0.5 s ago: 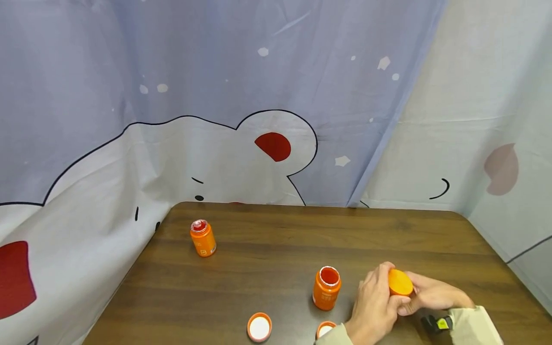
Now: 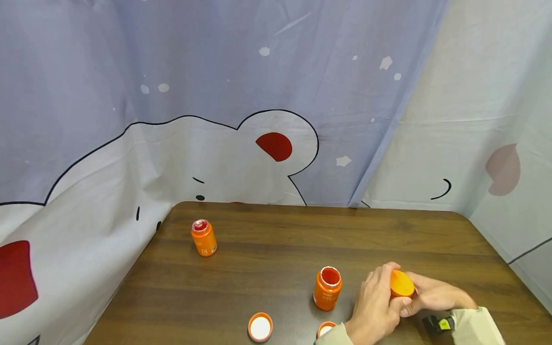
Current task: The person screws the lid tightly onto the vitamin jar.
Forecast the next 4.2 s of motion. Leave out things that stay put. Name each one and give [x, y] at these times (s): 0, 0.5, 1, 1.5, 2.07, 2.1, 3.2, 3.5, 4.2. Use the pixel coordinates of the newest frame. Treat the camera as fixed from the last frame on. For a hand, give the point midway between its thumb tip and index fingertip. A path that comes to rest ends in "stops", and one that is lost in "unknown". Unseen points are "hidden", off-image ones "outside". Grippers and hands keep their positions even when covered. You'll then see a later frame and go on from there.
orange jar lid: [326, 330] [326, 330] [326, 330] [326, 330] [325, 336] [325, 336] [333, 318] [331, 297] [333, 271]
left hand: [401, 280] [398, 275] [341, 266] [331, 285] stops

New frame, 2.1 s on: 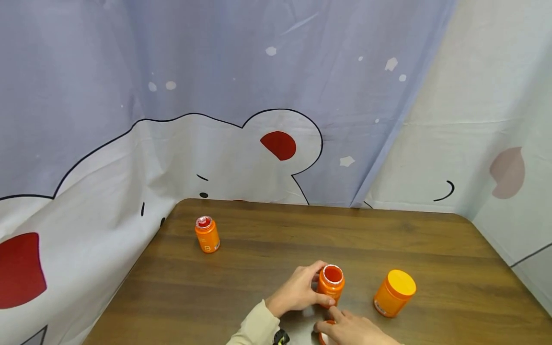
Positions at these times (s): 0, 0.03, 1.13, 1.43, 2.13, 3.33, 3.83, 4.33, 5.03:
orange jar lid: [326, 334] [326, 334] [335, 315] [333, 295] [335, 269] [334, 274] stops
right hand: [317, 341] [318, 341] [325, 313] [329, 299] [332, 267] stops

